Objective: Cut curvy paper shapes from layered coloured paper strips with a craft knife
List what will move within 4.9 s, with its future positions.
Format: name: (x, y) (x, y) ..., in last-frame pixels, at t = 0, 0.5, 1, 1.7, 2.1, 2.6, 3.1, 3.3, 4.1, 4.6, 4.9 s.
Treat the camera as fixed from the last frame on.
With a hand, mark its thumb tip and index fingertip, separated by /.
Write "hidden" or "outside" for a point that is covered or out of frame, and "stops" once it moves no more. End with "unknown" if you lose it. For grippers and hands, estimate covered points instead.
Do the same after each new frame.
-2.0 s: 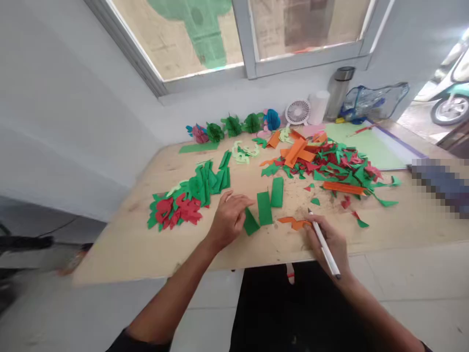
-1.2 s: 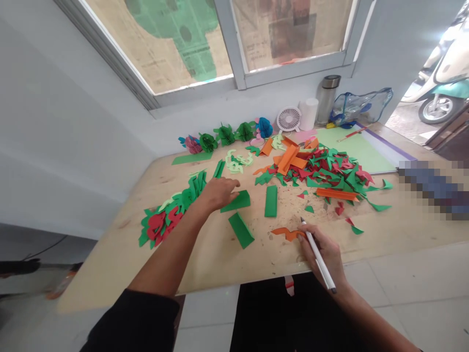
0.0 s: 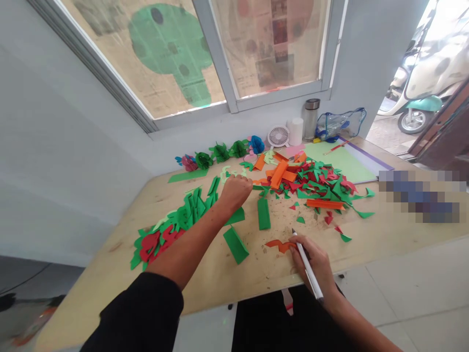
white pen-style craft knife: (307, 265) (308, 265) (306, 262) (306, 263) (306, 262) (307, 261) (308, 264) (309, 265) (309, 260) (285, 276) (284, 280)
curvy orange paper template: (280, 245) (280, 245) (280, 245) (280, 245) (280, 245) (280, 245) (280, 245) (280, 245) (276, 243) (254, 259) (255, 260)
folded green paper strip: (236, 245) (236, 245) (236, 245) (236, 245) (236, 245) (236, 245) (232, 240) (229, 237) (250, 257) stops
folded green paper strip: (259, 188) (263, 191) (284, 211) (288, 204) (290, 200) (233, 234) (247, 203) (247, 213) stops
right hand: (293, 246)/(289, 246) (294, 247)/(290, 244) (293, 247)/(290, 243) (295, 248)/(290, 244) (294, 248)/(291, 244) (293, 249)/(291, 244) (293, 249)/(291, 245) (292, 249)/(291, 244) (285, 244)/(289, 238) (265, 261)/(264, 258) (266, 265)/(264, 261)

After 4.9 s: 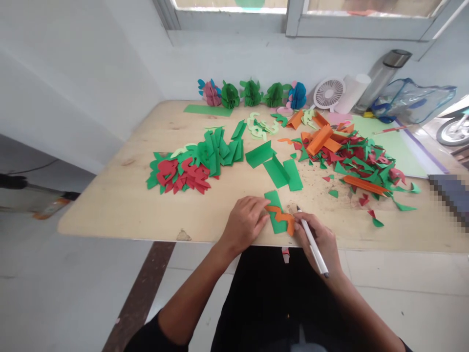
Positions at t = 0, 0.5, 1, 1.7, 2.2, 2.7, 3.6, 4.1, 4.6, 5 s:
white pen-style craft knife: (313, 242) (309, 244) (308, 245) (295, 225) (293, 225) (293, 225) (293, 224) (292, 224) stops
curvy orange paper template: (282, 217) (278, 222) (276, 215) (276, 212) (275, 210) stops
folded green paper strip: (276, 211) (281, 212) (285, 208) (276, 206) (271, 205) (271, 204) (269, 207) (266, 210) (263, 210) (262, 209)
left hand: (266, 214)/(271, 205) (263, 205)/(263, 211) (265, 200)/(269, 197) (274, 215)/(273, 217) (272, 210)/(270, 212) stops
right hand: (296, 225)/(292, 221) (295, 227)/(289, 224) (295, 227)/(289, 224) (283, 211)/(277, 206) (280, 215)/(274, 205) stops

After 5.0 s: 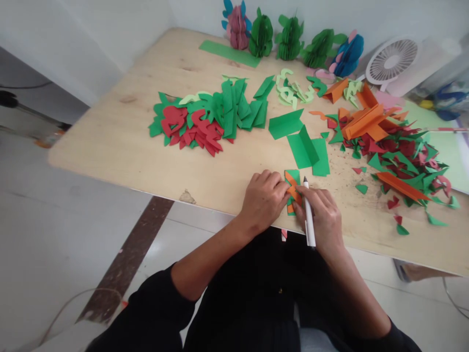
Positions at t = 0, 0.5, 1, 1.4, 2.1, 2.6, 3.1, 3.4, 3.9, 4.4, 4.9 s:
left hand: (291, 193)/(284, 193) (291, 192)/(285, 194) (291, 193)/(290, 192) (291, 193)/(289, 192) (288, 194)/(288, 194) (290, 194)/(288, 193) (284, 188)/(284, 191) (287, 189)/(286, 193) (288, 189)/(288, 190) (291, 193)/(288, 191) (289, 203)/(291, 191)

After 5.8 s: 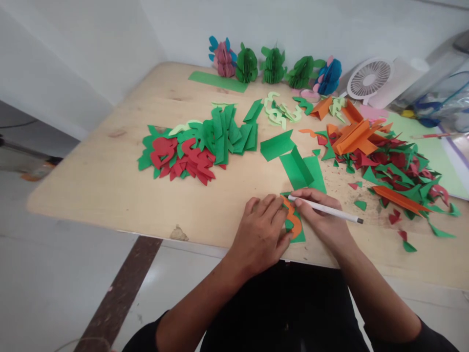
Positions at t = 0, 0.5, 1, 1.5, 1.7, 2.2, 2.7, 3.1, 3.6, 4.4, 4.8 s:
white pen-style craft knife: (326, 209) (318, 200) (317, 200) (319, 200) (317, 200) (319, 203) (326, 211) (328, 216) (333, 223) (335, 229) (335, 231)
right hand: (295, 198)/(290, 198) (287, 193)/(288, 198) (286, 193)/(287, 198) (287, 194)/(288, 198) (286, 195)/(287, 198) (288, 196)/(289, 200) (294, 203)/(293, 204) (297, 206)/(296, 209) (301, 211)/(300, 213) (303, 216)/(302, 218) (304, 218)/(302, 220)

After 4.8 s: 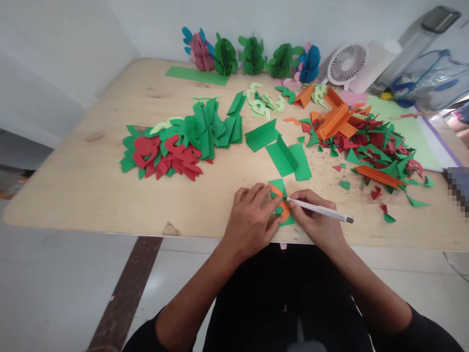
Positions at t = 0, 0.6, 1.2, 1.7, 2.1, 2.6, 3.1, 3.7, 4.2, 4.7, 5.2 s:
white pen-style craft knife: (320, 209) (320, 205) (319, 205) (323, 209) (327, 214) (329, 219) (335, 225) (321, 242) stops
right hand: (291, 201)/(289, 203) (288, 201)/(289, 204) (289, 202)/(289, 204) (292, 204)/(291, 206) (295, 208)/(295, 208) (299, 212)/(297, 213) (299, 215)/(298, 217) (296, 224)/(290, 220) (296, 224)/(290, 220) (294, 230)/(291, 230) (292, 231)/(289, 230)

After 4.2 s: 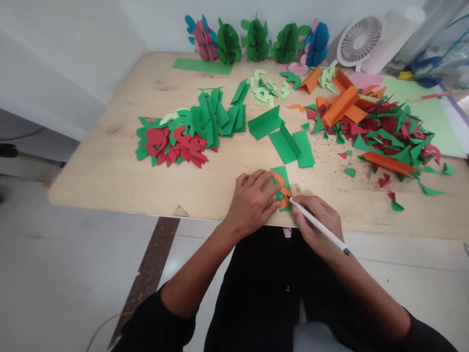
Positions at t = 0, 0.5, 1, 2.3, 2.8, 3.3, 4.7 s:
white pen-style craft knife: (320, 226) (326, 225) (322, 225) (329, 221) (332, 218) (332, 216) (327, 209)
right hand: (295, 208)/(289, 205) (293, 213)/(290, 214) (291, 214)/(288, 214) (297, 209)/(295, 211) (301, 206)/(299, 208) (302, 204)/(301, 206) (298, 196)/(298, 198)

